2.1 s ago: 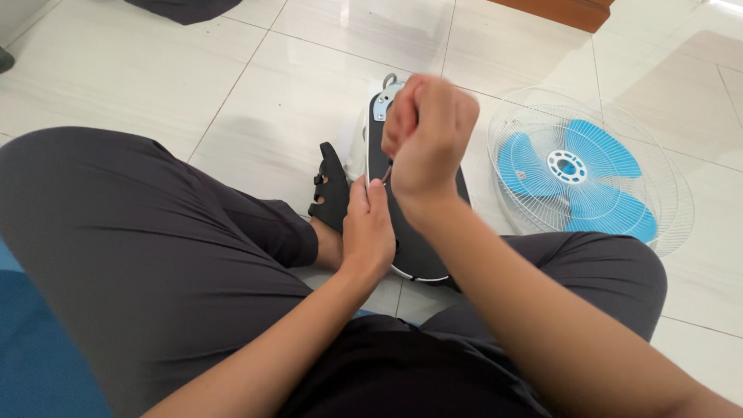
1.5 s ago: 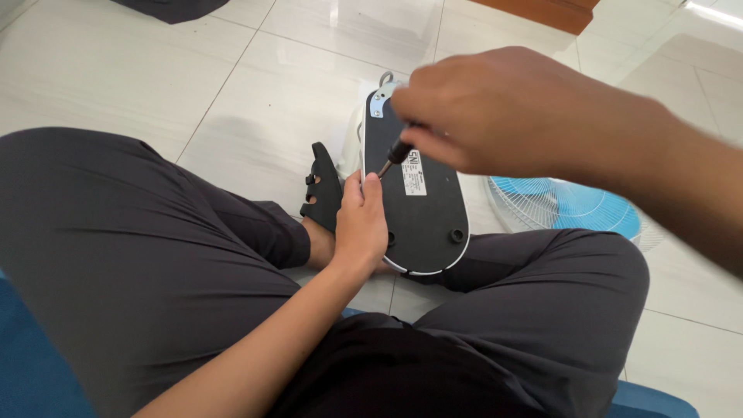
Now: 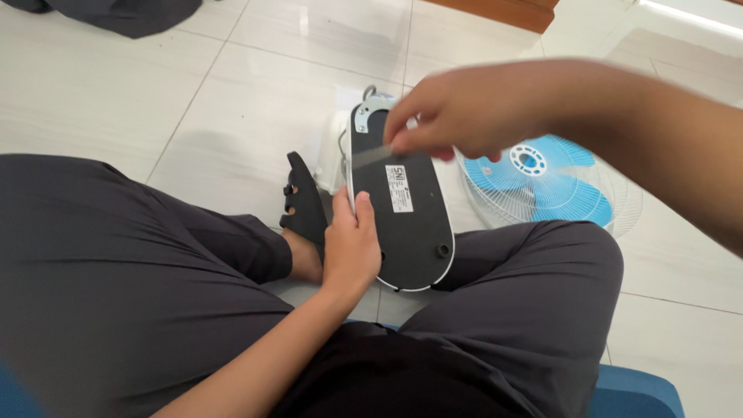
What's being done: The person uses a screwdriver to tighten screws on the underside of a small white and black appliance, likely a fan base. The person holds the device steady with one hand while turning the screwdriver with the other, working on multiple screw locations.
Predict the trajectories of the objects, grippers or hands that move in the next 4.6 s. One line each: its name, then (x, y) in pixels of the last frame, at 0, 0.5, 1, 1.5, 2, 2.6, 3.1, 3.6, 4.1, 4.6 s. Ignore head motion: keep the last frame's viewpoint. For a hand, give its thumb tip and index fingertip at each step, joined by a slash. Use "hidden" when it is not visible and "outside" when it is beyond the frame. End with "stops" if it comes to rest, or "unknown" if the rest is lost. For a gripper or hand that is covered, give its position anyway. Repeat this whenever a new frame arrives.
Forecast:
black and white fan base: (399, 193) (397, 192) (389, 182) (392, 176) (393, 182) (391, 185) stops
black-handled screwdriver: (389, 151) (481, 204) (483, 198) (486, 190) (490, 180) (469, 175) (449, 168) (495, 190) (473, 182) (469, 186)
small silver screw: hidden hidden hidden hidden (441, 176) (427, 189) stops
left hand: (363, 195)/(358, 189) (363, 191)/(356, 187) (351, 183)/(355, 179) (352, 178)/(359, 173) (352, 180)/(357, 179) (351, 184)/(351, 181) stops
right hand: (408, 146)/(407, 151) (459, 181)/(455, 184) (449, 199)/(450, 203) (437, 197)/(448, 195) (450, 173)/(450, 183) (432, 189)/(440, 198) (429, 186)/(449, 199) (467, 188)/(458, 174) (457, 195)/(454, 184) (456, 199)/(457, 188)

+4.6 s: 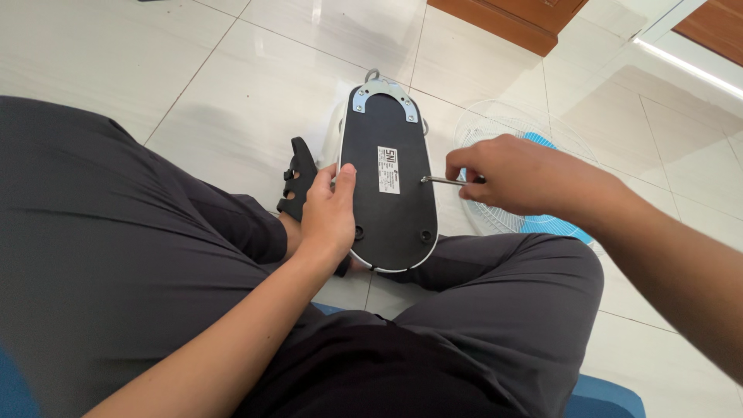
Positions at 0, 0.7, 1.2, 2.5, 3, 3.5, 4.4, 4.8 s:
black-handled screwdriver: (470, 183) (475, 165) (469, 147) (466, 154) (469, 157) (464, 155) (462, 162) (467, 156)
left hand: (349, 167)/(347, 170) (349, 167)/(346, 170) (349, 166)/(346, 169) (337, 179)/(349, 177) (339, 180)/(349, 177) stops
right hand: (456, 194)/(458, 185) (479, 177)/(484, 154) (464, 129)/(486, 128) (481, 147)/(482, 129) (483, 158)/(486, 134) (468, 148)/(479, 125) (474, 151)/(501, 148) (492, 155)/(494, 133)

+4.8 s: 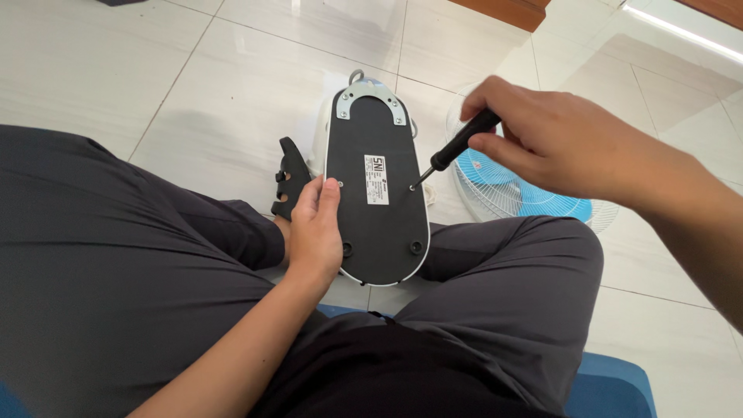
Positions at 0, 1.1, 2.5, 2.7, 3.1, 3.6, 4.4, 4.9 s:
black-handled screwdriver: (455, 147) (454, 157) hidden hidden hidden hidden (484, 203) (475, 203)
right hand: (480, 145)/(482, 121) (465, 140)/(492, 144) (430, 253)/(432, 229) (408, 246)/(400, 232) (396, 240)/(388, 225) (390, 221)/(382, 204) (471, 211)/(461, 192) (462, 212)/(452, 192)

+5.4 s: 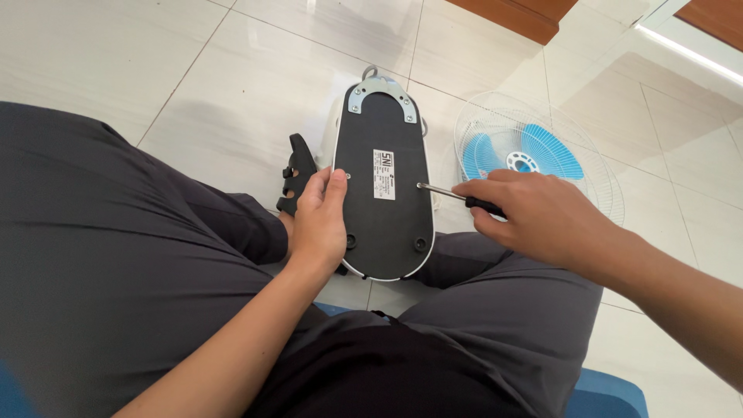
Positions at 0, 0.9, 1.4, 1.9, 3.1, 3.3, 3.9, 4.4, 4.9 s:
black and white fan base: (383, 179) (387, 181) (388, 186) (381, 175) (382, 155) (381, 154) (385, 154) (383, 148) (383, 147)
black-handled screwdriver: (477, 203) (453, 184) (452, 195) (510, 191) (432, 191) (451, 205) (399, 189) (369, 185) (365, 184)
small silver screw: (419, 185) (419, 190) (421, 198) (418, 167) (418, 167) (418, 167) (418, 167) hidden hidden
left hand: (339, 172)/(344, 171) (344, 173)/(343, 171) (349, 178)/(344, 171) (335, 169)/(344, 167) (333, 150)/(345, 150) (332, 151)/(344, 151) (334, 150)/(345, 146) stops
right hand: (470, 213)/(458, 194) (462, 186)/(470, 185) (453, 192)/(463, 209) (497, 166)/(492, 180) (429, 196)/(434, 200) (428, 185)/(433, 190) (363, 205)/(368, 214) (357, 208)/(374, 208) (359, 214)/(376, 201)

